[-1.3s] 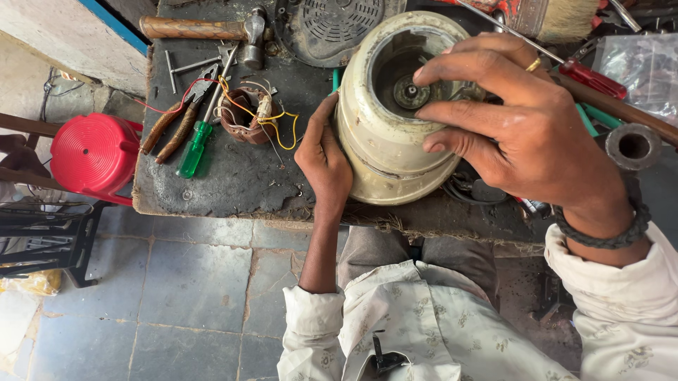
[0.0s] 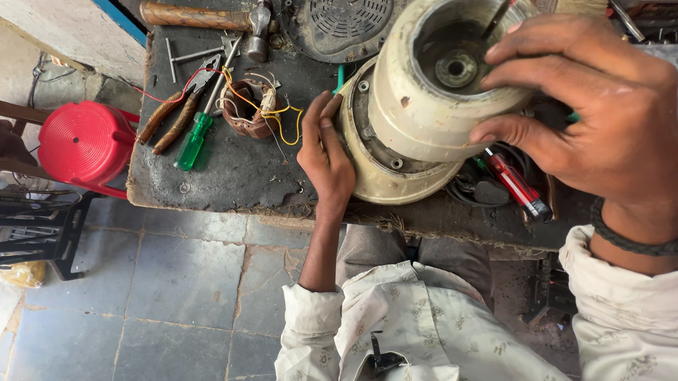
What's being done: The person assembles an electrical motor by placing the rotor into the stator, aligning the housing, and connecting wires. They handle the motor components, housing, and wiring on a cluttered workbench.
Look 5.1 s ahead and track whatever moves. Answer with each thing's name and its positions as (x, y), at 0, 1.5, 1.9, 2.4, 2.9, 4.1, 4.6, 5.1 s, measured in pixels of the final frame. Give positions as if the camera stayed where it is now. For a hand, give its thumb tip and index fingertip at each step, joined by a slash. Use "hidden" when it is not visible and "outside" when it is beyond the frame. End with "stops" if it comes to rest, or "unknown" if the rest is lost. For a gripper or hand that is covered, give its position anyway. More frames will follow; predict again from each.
cream upper motor housing: (450, 74) (431, 90) (433, 88) (435, 84) (463, 89) (444, 87) stops
cream mixer base housing with motor: (400, 148) (399, 159) (392, 157) (395, 160) (393, 160) (398, 161) (396, 165) (391, 162)
left hand: (323, 121)/(322, 95) (316, 131)/(324, 108) stops
right hand: (472, 138)/(494, 82) (432, 175)/(451, 121) (386, 167)/(422, 115) (444, 168)/(461, 115) (398, 175)/(419, 120) (437, 157)/(456, 89) (437, 159)/(475, 95) (369, 157)/(416, 80)

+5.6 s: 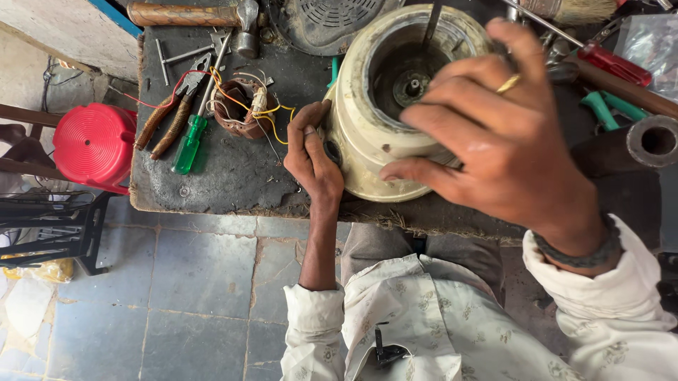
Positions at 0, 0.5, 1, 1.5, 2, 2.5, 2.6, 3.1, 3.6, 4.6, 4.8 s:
left hand: (306, 129)/(313, 106) (305, 130)/(312, 107) (305, 130)/(314, 108) (306, 128)/(314, 105) (447, 18)/outside (429, 33)/outside (429, 20)/outside outside (424, 3)/outside (410, 81)/outside (415, 83)/outside
right hand: (392, 175)/(414, 121) (408, 168)/(416, 118) (417, 177)/(425, 127) (415, 171)/(419, 118) (396, 179)/(463, 68) (404, 188)/(490, 64) (400, 189)/(489, 65) (409, 190)/(507, 44) (472, 62)/(445, 18) (478, 57)/(445, 24) (481, 60)/(443, 30)

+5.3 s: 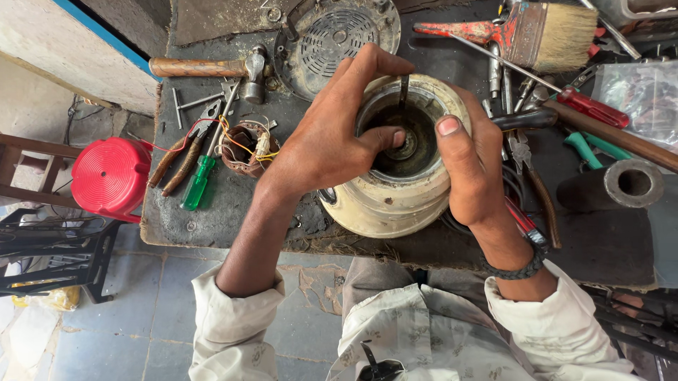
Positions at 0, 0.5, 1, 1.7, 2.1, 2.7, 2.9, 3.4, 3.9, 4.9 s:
cream upper motor housing: (403, 140) (405, 138) (405, 139) (399, 142) (388, 133) (403, 154) (401, 154) (401, 150) (404, 148) (414, 135)
left hand: (404, 139)/(403, 70) (418, 138)/(403, 68) (383, 115)/(396, 75) (336, 122)/(362, 88) (307, 152)/(324, 99) (424, 110)/(409, 60) (486, 141)/(455, 71) (468, 175)/(462, 78) (457, 168)/(461, 81) (470, 154)/(477, 82)
right hand: (450, 126)/(423, 87) (452, 124)/(423, 92) (458, 123)/(426, 96) (468, 129)/(426, 109) (465, 167)/(446, 118) (437, 226)/(448, 193) (437, 237)/(444, 204) (430, 243)/(447, 205) (426, 241)/(444, 204) (423, 240)/(447, 202)

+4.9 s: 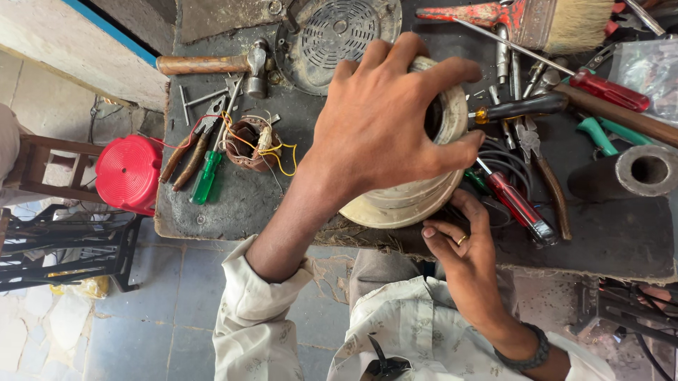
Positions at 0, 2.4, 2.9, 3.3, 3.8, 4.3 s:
cream upper motor housing: (408, 127) hidden (356, 83) (358, 87) (387, 112) (376, 163)
cream mixer base housing with motor: (398, 190) hidden (368, 149) (379, 158) (516, 115) (470, 104)
right hand: (427, 232)/(452, 192) (428, 159)/(408, 170) (441, 130)/(412, 144) (454, 128)/(417, 113) (578, 118)/(568, 81) (485, 138)/(491, 124)

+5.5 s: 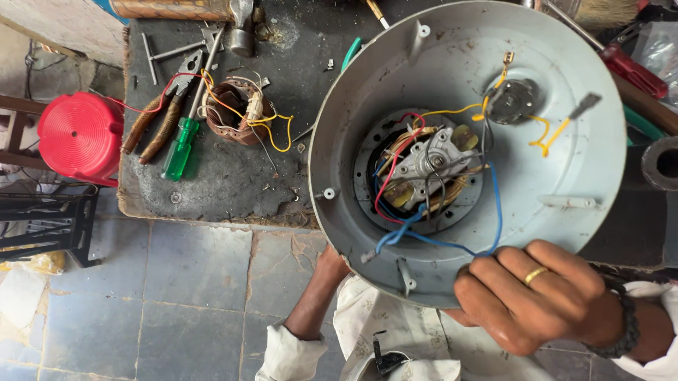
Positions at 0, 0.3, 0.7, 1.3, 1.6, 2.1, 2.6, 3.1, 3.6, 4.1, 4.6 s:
cream mixer base housing with motor: (466, 153) (470, 176) (476, 184) (473, 179) (486, 180) (491, 181) (456, 185) (433, 182) (422, 175) (432, 177) (451, 183)
bunch of colored motor wires: (477, 148) (485, 172) (488, 180) (485, 172) (498, 171) (505, 170) (470, 166) (447, 165) (433, 159) (444, 155) (460, 165)
left hand: (378, 245)/(370, 220) (376, 241)/(370, 219) (372, 247)/(367, 226) (369, 243)/(366, 222) (378, 243)/(369, 214) (385, 242)/(368, 202) (370, 238)/(362, 215) (369, 236)/(360, 216) (361, 234)/(352, 216) (363, 230)/(356, 213) (365, 227)/(359, 210)
right hand: (451, 283)/(481, 269) (470, 294)/(489, 286) (481, 272)/(493, 279) (449, 292)/(474, 280) (428, 311)/(472, 289) (420, 323)/(467, 287) (524, 310)/(565, 247) (552, 322)/(535, 238) (554, 321)/(536, 235) (550, 327)/(538, 239) (546, 334)/(542, 247)

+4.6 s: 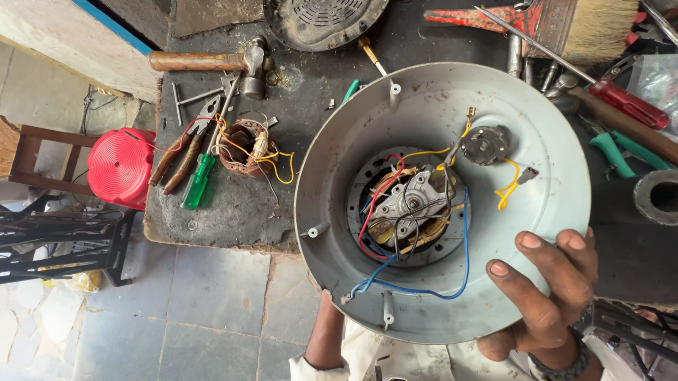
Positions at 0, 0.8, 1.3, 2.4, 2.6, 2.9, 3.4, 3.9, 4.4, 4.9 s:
cream mixer base housing with motor: (442, 203) (454, 177) (453, 171) (436, 193) (437, 196) (429, 213) (431, 213) (430, 215) (425, 209) (428, 205)
bunch of colored motor wires: (450, 185) (412, 174) (436, 157) (447, 154) (464, 128) (464, 153) (475, 140) (456, 154) (463, 149) (476, 153)
left hand: (369, 244)/(363, 227) (365, 249)/(362, 235) (370, 253)/(367, 238) (423, 166)/(405, 141) (441, 195)/(405, 155) (434, 189)/(400, 169) (391, 177)/(397, 157) (426, 186)/(391, 166) (400, 168)/(385, 162) (424, 169)/(400, 156)
right hand: (494, 350)/(496, 267) (438, 216)/(399, 181) (458, 158)/(456, 124) (448, 174)/(431, 118) (459, 144)/(457, 109) (466, 147)/(448, 108) (464, 144)/(480, 85) (459, 146)/(445, 111) (545, 179)/(541, 111) outside

